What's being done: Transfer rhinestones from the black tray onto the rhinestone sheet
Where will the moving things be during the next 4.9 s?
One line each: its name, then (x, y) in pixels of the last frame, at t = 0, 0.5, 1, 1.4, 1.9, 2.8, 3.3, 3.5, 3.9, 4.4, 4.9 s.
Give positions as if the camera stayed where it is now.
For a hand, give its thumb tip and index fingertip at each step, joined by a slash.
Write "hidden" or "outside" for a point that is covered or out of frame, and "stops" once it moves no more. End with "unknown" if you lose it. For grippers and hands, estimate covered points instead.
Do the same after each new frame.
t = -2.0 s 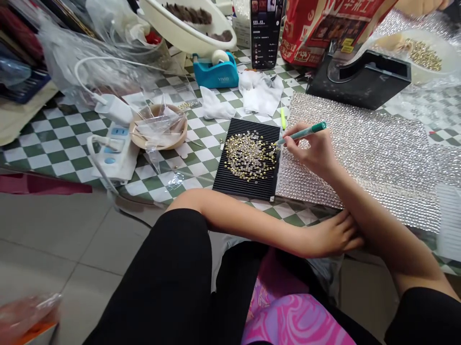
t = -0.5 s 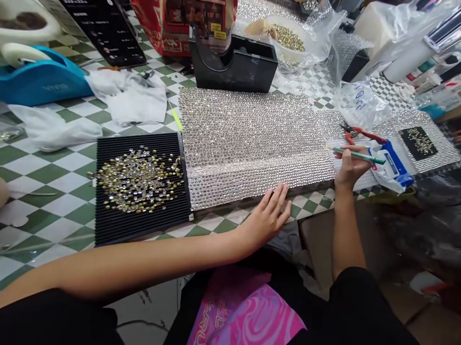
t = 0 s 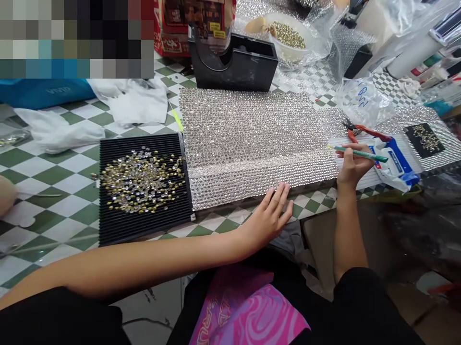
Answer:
green rhinestone picker pen: (359, 153) (325, 140) (191, 154) (191, 158) (201, 146) (358, 154) (355, 153) (356, 154) (335, 134) (193, 153) (192, 163)
left hand: (283, 219)/(290, 201) (284, 218)/(290, 202) (283, 218)/(296, 208) (282, 219)/(295, 210) (282, 219)/(293, 207) (283, 219)/(290, 202) (283, 219)/(290, 201) (282, 219)/(290, 202) (285, 218)/(290, 203) (282, 218)/(295, 207) (280, 220)/(294, 211)
right hand: (345, 149)/(341, 147) (311, 137)/(310, 136) (172, 164)/(171, 164) (174, 168)/(175, 169) (184, 153)/(181, 155) (345, 147)/(342, 146) (343, 148)/(341, 146) (344, 148)/(342, 147) (314, 131)/(313, 123) (172, 161)/(170, 161) (174, 172)/(172, 171)

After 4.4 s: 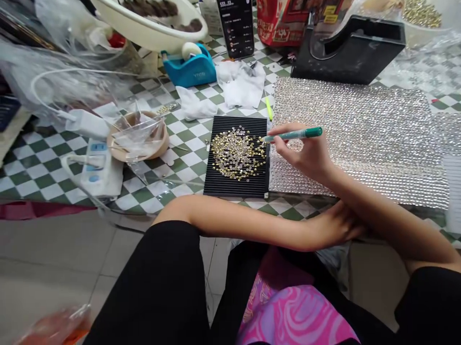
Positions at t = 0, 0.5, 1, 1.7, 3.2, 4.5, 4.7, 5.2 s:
green rhinestone picker pen: (292, 135) (284, 145) (444, 143) outside outside (349, 145) (308, 124) (277, 145)
left hand: (350, 225)/(366, 220) (347, 226)/(363, 223) (354, 227)/(364, 212) (348, 227)/(365, 211) (344, 228)/(362, 211) (352, 230)/(362, 216) (352, 228)/(368, 217) (352, 223)/(370, 216)
right hand: (274, 138)/(268, 139) (269, 149)/(264, 147) (406, 137)/(402, 130) outside outside (328, 144)/(330, 139) (289, 130)/(289, 137) (264, 149)/(263, 151)

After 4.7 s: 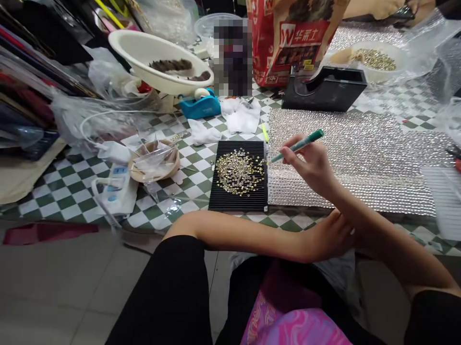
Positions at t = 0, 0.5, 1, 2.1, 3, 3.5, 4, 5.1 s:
green rhinestone picker pen: (295, 147) (272, 164) (272, 168) outside outside outside (340, 162) (364, 156)
right hand: (280, 152)/(282, 157) (261, 168)/(260, 169) (261, 171)/(263, 175) outside outside outside (325, 166)/(323, 159) (348, 158)/(338, 154)

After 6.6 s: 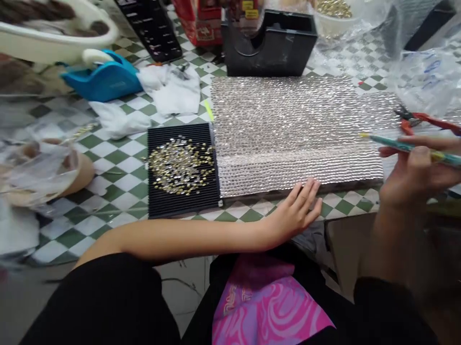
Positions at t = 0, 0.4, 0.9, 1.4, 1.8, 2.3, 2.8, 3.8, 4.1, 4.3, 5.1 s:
green rhinestone picker pen: hidden (218, 171) (213, 178) (358, 138) (419, 153) (409, 154) (406, 154) (383, 151) (231, 169) (213, 166) (361, 137)
left hand: (312, 216)/(319, 198) (312, 209)/(322, 191) (310, 202)/(322, 188) (311, 214)/(322, 198) (309, 213)/(321, 197) (306, 213)/(321, 197) (306, 213)/(322, 197) (313, 214)/(322, 198) (313, 210)/(323, 192) (314, 207)/(320, 188) (313, 215)/(323, 197)

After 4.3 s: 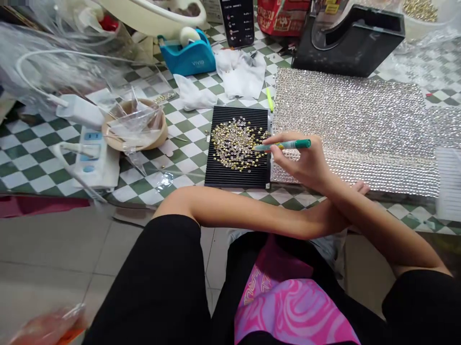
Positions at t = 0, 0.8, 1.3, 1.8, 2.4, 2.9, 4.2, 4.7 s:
green rhinestone picker pen: (282, 146) (444, 144) outside outside outside (281, 147) outside outside
left hand: (356, 209)/(363, 193) (353, 218)/(367, 202) (346, 214)/(367, 201) (345, 214)/(366, 201) (353, 217)/(368, 203) (357, 208)/(363, 191) (349, 214)/(366, 201) (346, 214)/(367, 201)
right hand: (272, 149)/(264, 146) (435, 143)/(426, 135) outside outside/(460, 164) (439, 158)/(438, 150) (271, 149)/(262, 147) outside outside

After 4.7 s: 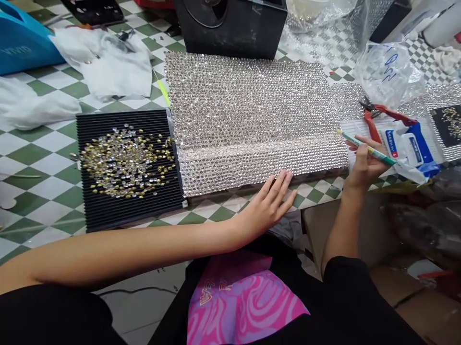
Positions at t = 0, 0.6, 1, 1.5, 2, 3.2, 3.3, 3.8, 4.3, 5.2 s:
green rhinestone picker pen: (367, 148) (371, 149) (253, 153) (169, 165) (169, 169) (200, 156) (202, 155) (167, 170) (166, 169) (179, 154)
left hand: (283, 207)/(296, 189) (284, 207)/(297, 190) (286, 207)/(299, 192) (287, 198)/(300, 182) (288, 196)/(296, 181) (286, 202)/(301, 189) stops
right hand: (360, 145)/(360, 138) (365, 145)/(362, 137) (242, 153)/(227, 144) (154, 170)/(147, 168) (157, 174)/(150, 173) (193, 159)/(175, 159) (194, 157)/(177, 158) (156, 176)/(143, 174) (159, 176)/(142, 174) (169, 159)/(152, 161)

